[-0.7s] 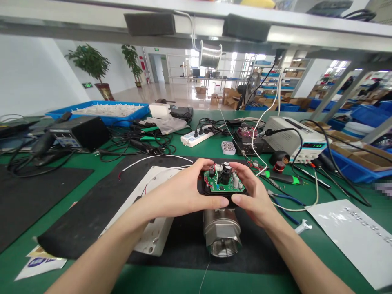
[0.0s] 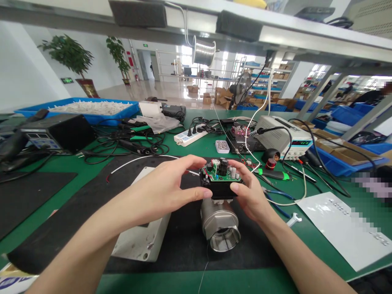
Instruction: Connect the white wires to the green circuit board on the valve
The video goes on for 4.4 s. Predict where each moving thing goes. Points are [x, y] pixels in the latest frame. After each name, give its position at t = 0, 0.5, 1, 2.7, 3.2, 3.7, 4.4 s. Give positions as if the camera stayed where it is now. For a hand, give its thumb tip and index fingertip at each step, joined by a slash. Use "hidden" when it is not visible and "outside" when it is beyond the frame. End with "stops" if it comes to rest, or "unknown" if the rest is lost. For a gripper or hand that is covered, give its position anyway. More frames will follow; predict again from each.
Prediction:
metal valve with green circuit board: [220, 200] [218, 211] [216, 216] [199, 240] [223, 216] stops
white and purple paper label: [15, 283] [15, 283] [15, 283] [15, 283] [15, 283] [33, 285] [32, 290]
left hand: [212, 193]/[207, 165] [209, 219]/[209, 175] [208, 232]/[210, 177] [212, 170]/[216, 171] outside [45, 254]/[32, 261] [59, 246]/[29, 267]
right hand: [229, 184]/[228, 163] [226, 210]/[222, 169] [226, 221]/[221, 173] unknown

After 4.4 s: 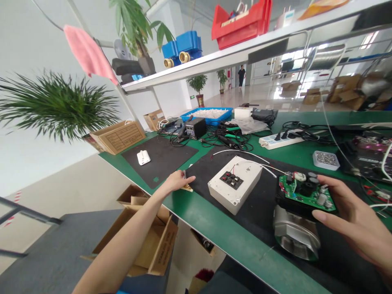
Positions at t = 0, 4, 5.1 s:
metal valve with green circuit board: [301, 212] [314, 204] [308, 205]
left hand: [194, 177]/[185, 180] [303, 205]/[276, 179] [319, 206]/[298, 173]
right hand: [308, 215]/[312, 179] [320, 196]/[321, 171] [322, 219]/[316, 177]

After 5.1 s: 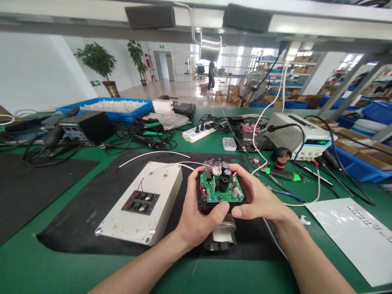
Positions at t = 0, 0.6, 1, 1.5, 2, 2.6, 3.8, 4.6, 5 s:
left hand: [227, 203]/[208, 170] [227, 203]/[208, 170] [228, 204]/[209, 170] [228, 204]/[208, 170] [229, 206]/[209, 171] [232, 214]/[210, 173] [223, 208]/[206, 174] [222, 205]/[205, 173] [219, 205]/[204, 174]
right hand: [231, 215]/[223, 169] [232, 216]/[222, 170] [232, 217]/[222, 169] [232, 217]/[222, 169] [233, 219]/[222, 170] [241, 164]/[221, 169] [223, 182]/[222, 183] [223, 181]/[224, 185] [224, 181]/[225, 185]

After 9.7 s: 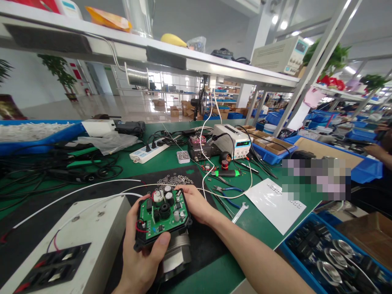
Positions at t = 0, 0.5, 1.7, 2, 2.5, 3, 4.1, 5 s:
left hand: [166, 224]/[146, 198] [165, 224]/[146, 199] [165, 226]/[146, 198] [167, 227]/[147, 199] [166, 230]/[141, 201] [156, 223]/[157, 209] [161, 220]/[160, 213] [162, 222]/[159, 214]
right hand: [174, 198]/[174, 202] [174, 197]/[175, 201] [171, 196]/[177, 203] [172, 197]/[177, 204] [173, 190]/[175, 195] [173, 195]/[172, 195] [172, 192]/[171, 195] [177, 185]/[167, 201]

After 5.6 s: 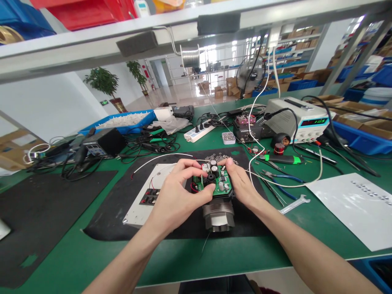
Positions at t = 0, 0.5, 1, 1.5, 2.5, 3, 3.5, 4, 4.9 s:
long white wire: [262, 178] [262, 178] [262, 178] [262, 178] [262, 178] [262, 178] [249, 170] [274, 182] [277, 170]
right hand: [227, 158]/[213, 170] [227, 159]/[214, 170] [228, 159]/[214, 170] [228, 159]/[214, 171] [227, 160]/[215, 170] [227, 159]/[215, 171] [268, 135]/[248, 148] [290, 187]/[290, 191] [298, 196]/[307, 201]

